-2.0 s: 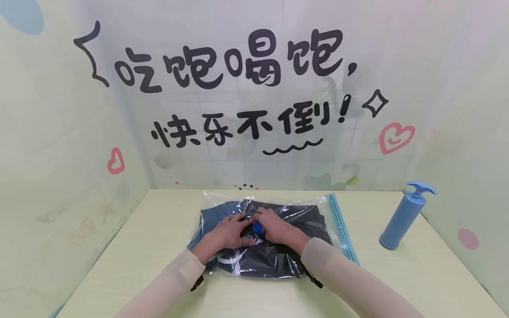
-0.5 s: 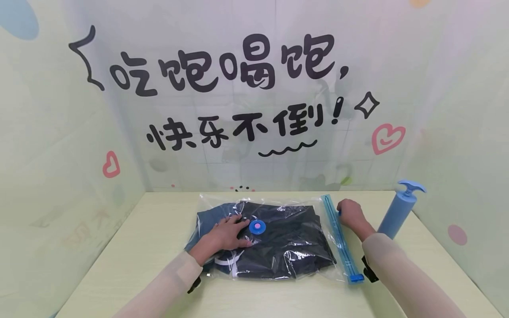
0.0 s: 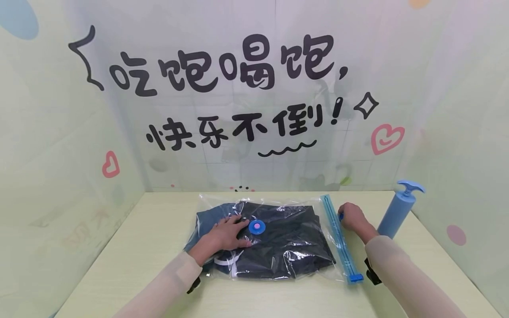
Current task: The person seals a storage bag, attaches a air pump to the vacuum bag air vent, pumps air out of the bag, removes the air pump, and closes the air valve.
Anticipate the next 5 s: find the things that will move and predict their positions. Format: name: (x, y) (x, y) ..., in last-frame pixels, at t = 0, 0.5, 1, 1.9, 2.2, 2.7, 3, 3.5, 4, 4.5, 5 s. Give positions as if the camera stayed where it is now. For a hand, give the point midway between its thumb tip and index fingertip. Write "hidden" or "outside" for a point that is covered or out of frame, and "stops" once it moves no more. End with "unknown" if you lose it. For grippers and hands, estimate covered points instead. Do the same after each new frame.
blue hand air pump: (398, 213) (398, 213) (398, 213) (398, 213) (398, 213) (391, 213) (379, 201) (325, 186) (273, 193) (259, 200) (259, 200)

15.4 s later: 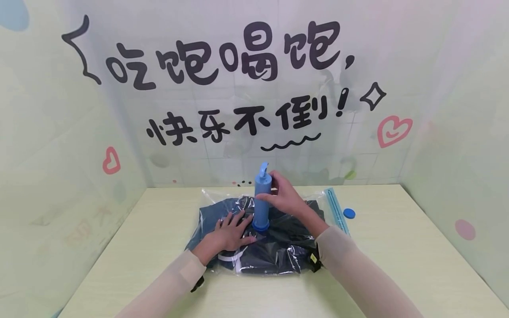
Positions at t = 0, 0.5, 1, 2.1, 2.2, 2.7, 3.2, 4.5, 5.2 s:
right hand: (251, 187) (251, 187) (248, 186) (251, 183) (251, 183) (250, 185) (249, 186) (253, 172) (258, 156)

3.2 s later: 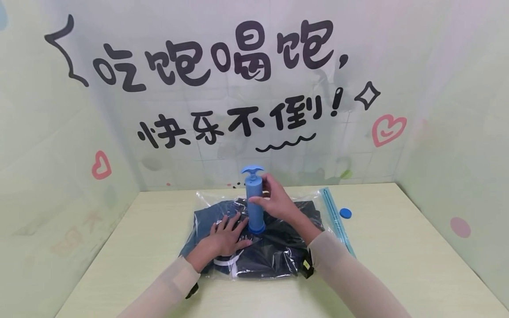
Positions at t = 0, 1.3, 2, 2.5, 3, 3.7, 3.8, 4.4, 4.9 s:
left hand: (242, 229) (259, 199) (261, 201) stops
right hand: (244, 189) (247, 174) (252, 158) (251, 148) (250, 173) (246, 149) (246, 143) (247, 169) (249, 178)

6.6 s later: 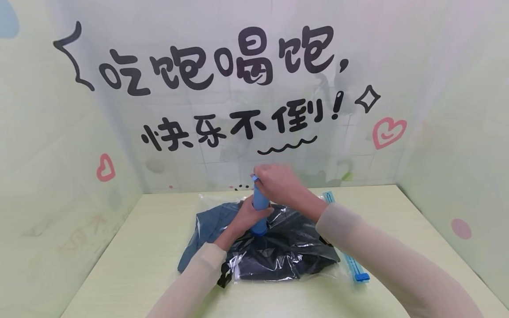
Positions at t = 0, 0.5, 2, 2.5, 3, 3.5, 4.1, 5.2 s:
right hand: (251, 180) (250, 180) (253, 168) (252, 180) (251, 179) (249, 170) (254, 148) (254, 181)

